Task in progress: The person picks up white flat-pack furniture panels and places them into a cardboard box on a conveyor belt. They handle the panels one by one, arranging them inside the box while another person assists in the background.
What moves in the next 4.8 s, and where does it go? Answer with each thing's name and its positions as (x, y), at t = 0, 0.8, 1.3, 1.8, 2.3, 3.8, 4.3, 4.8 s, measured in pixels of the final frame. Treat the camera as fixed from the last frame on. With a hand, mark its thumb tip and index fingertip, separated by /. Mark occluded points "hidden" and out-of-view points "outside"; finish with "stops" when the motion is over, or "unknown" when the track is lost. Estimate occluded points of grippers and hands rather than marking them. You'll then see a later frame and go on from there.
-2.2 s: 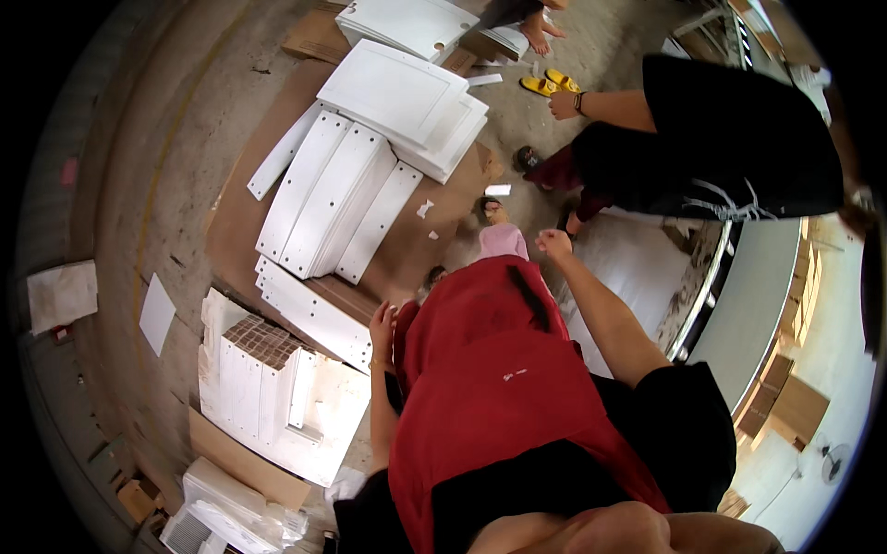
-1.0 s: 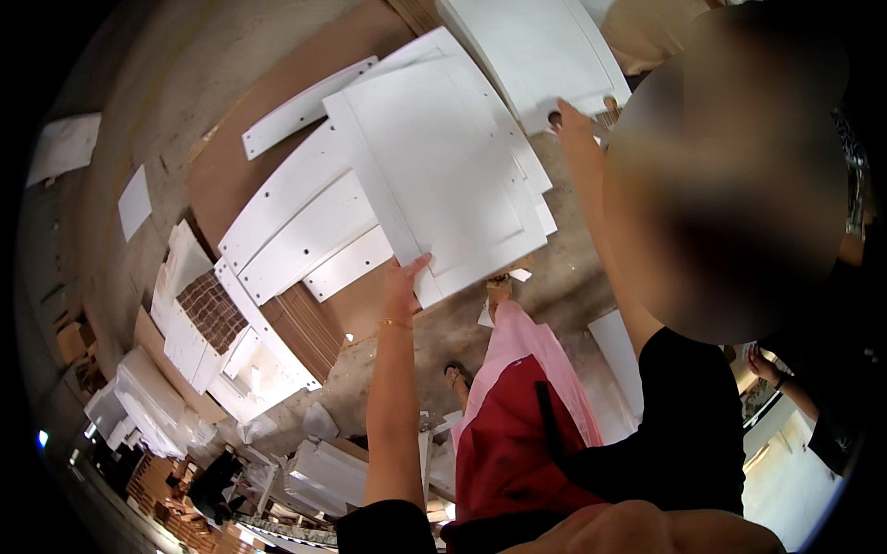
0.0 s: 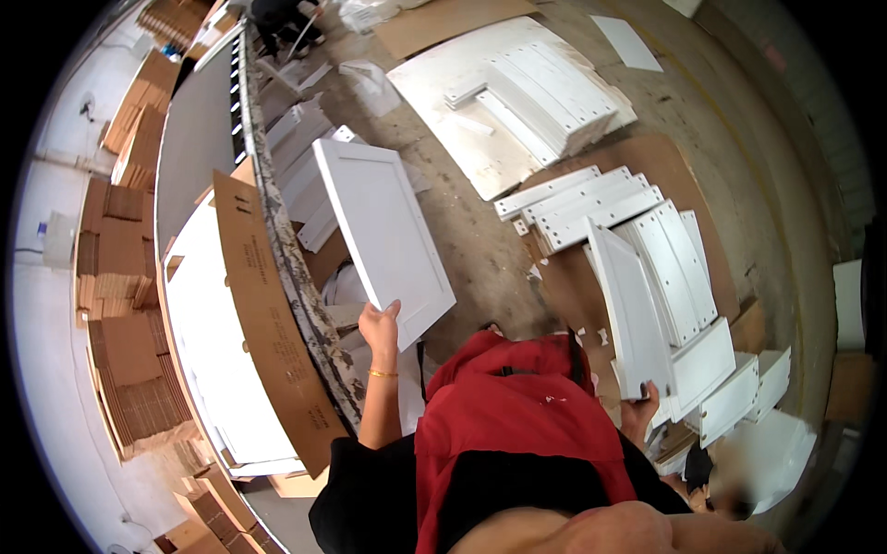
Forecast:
white framed door panel: (385, 235) (248, 138) (229, 98) (230, 60) (227, 60) hidden hidden hidden
white door panel with round hinge holes: (631, 312) (398, 76) (337, 22) (293, 8) (246, 16) (219, 47) stops
left hand: (397, 301)/(390, 303) (293, 172)/(291, 174) (256, 128)/(254, 133) (245, 85)/(244, 90) (240, 75)/(240, 80) (237, 41)/(238, 48) stops
right hand: (650, 382)/(648, 378) (482, 79)/(479, 87) (394, 22)/(395, 23) (344, 2)/(343, 8) (281, 7)/(280, 14) (252, 23)/(251, 25) (255, 29)/(257, 30) (258, 23)/(260, 23)

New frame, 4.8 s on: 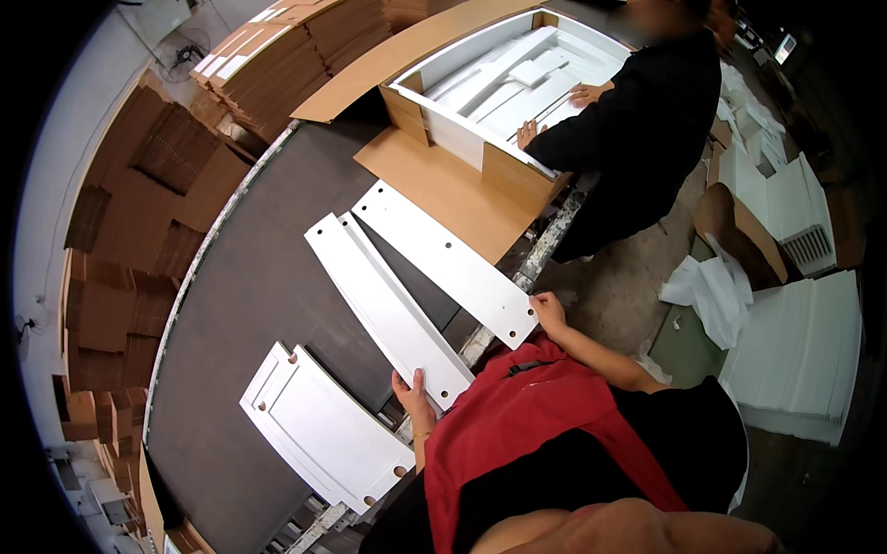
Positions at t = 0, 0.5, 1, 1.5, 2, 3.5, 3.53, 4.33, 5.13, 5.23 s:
left hand: (418, 371)/(395, 368) (420, 365)/(394, 370) (408, 297)/(368, 298) stops
right hand: (529, 301)/(534, 299) (520, 283)/(529, 272) (500, 300)/(492, 258) (493, 308)/(477, 259) (494, 306)/(478, 256) unknown

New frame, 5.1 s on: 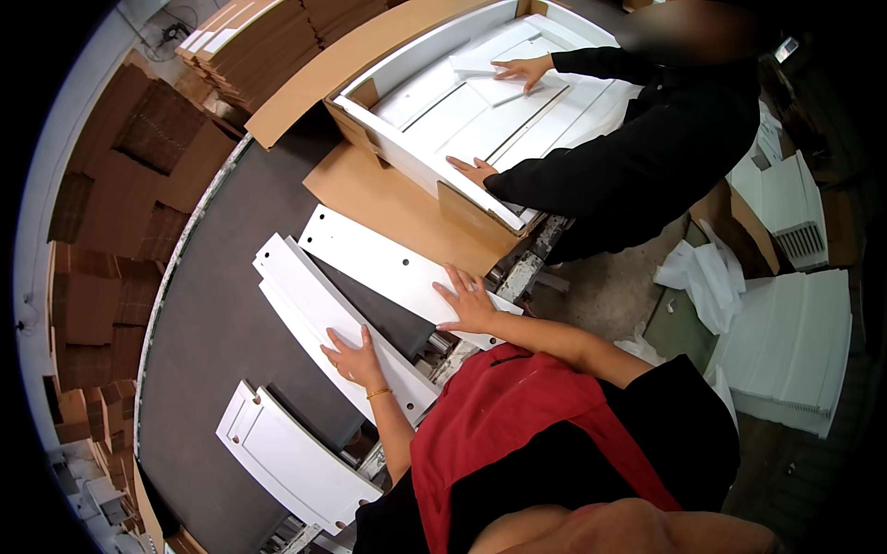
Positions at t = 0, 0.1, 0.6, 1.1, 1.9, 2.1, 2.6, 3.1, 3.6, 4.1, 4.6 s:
long white plank with drilled holes: (406, 274) (406, 274) (406, 274) (412, 269) (372, 269) (366, 270) stops
thin translucent foam sheet: hidden hidden hidden hidden hidden hidden (569, 174) (569, 174) (569, 174) (564, 135) (576, 122)
left hand: (365, 329)/(328, 331) (365, 330)/(328, 331) (363, 331)/(326, 332) (330, 353)/(306, 371) (366, 343)/(328, 349) (378, 332)/(339, 340) (349, 386)/(326, 392) (351, 382)/(324, 388) (353, 382)/(325, 388) (360, 387)/(330, 392) unknown
right hand: (442, 327)/(437, 284) (442, 327)/(437, 285) (444, 325)/(436, 283) (458, 333)/(444, 285) (420, 329)/(399, 287) (413, 334)/(395, 291) (434, 336)/(420, 299) (493, 331)/(484, 303) (510, 185)/(498, 169) (505, 197)/(481, 174) (515, 191)/(491, 175)

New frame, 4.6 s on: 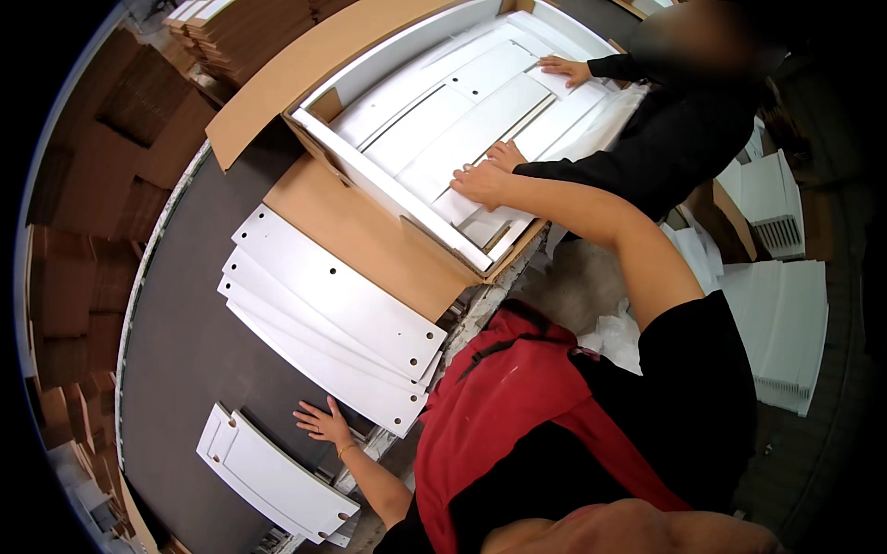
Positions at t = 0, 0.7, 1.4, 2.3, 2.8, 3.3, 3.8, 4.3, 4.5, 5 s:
thin translucent foam sheet: (561, 145) (564, 149) (558, 149) (560, 158) (549, 171) (547, 170) (550, 163) (578, 175) stops
right hand: (488, 204)/(463, 186) (468, 200)/(457, 194) (478, 203)/(459, 193) (478, 212)/(472, 204) (553, 109)/(563, 106) (572, 101)/(568, 99) (573, 94)/(573, 85) (559, 234)/(558, 214) (528, 318)/(521, 294) (526, 331)/(523, 303)

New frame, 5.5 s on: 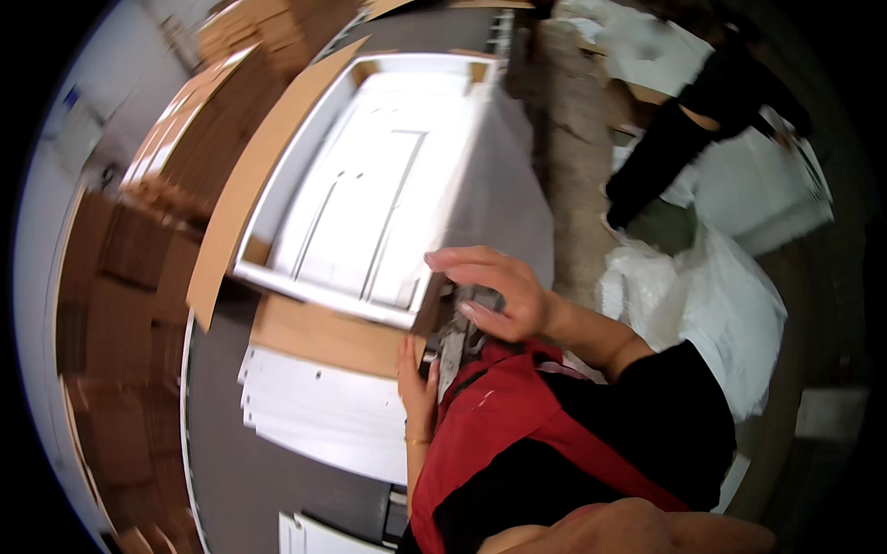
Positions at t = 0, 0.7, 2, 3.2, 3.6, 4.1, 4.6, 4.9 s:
left hand: (435, 362)/(412, 338) (432, 365)/(403, 344) (511, 368)/(471, 363) (370, 450)/(346, 449) (369, 451)/(347, 449) (378, 427)/(355, 426) unknown
right hand: (465, 303)/(451, 277) (701, 463)/(745, 432) (602, 343)/(591, 336) (414, 417)/(400, 403) (403, 429)/(390, 420) (408, 409)/(396, 402) (422, 402)/(407, 396) (434, 413)/(411, 416)

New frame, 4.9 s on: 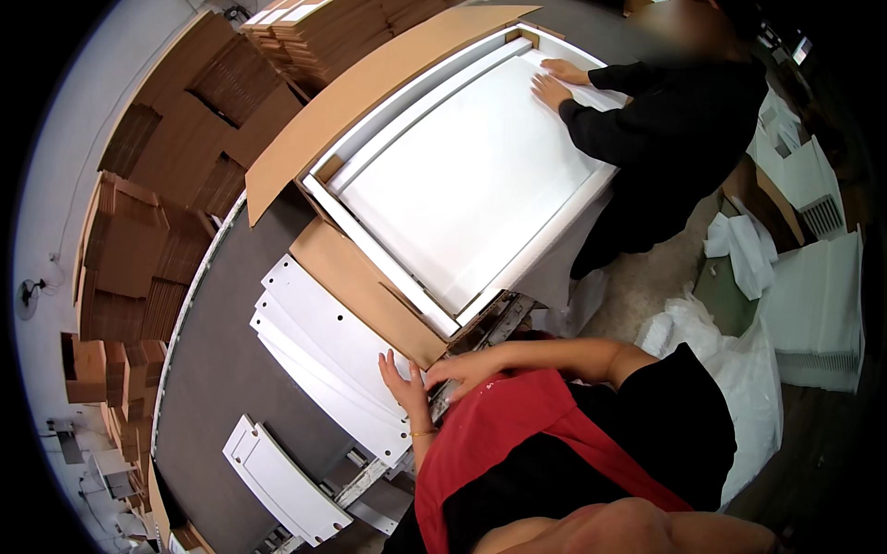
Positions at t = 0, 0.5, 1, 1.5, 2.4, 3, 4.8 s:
long white plank with drilled holes: (338, 327) (338, 327) (338, 327) (338, 327) (337, 337) (332, 295) (472, 392)
left hand: (411, 362)/(390, 351) (436, 313)/(416, 292) (435, 324)/(426, 296) (436, 315)/(421, 292) (368, 386)/(351, 375) (455, 361)/(450, 350) (487, 429)/(457, 381)
right hand: (453, 400)/(430, 391) (464, 192)/(458, 184) (456, 214)/(448, 202) (464, 218)/(453, 204) (341, 361)/(352, 308) (403, 374)/(348, 296) (563, 401)/(523, 366)

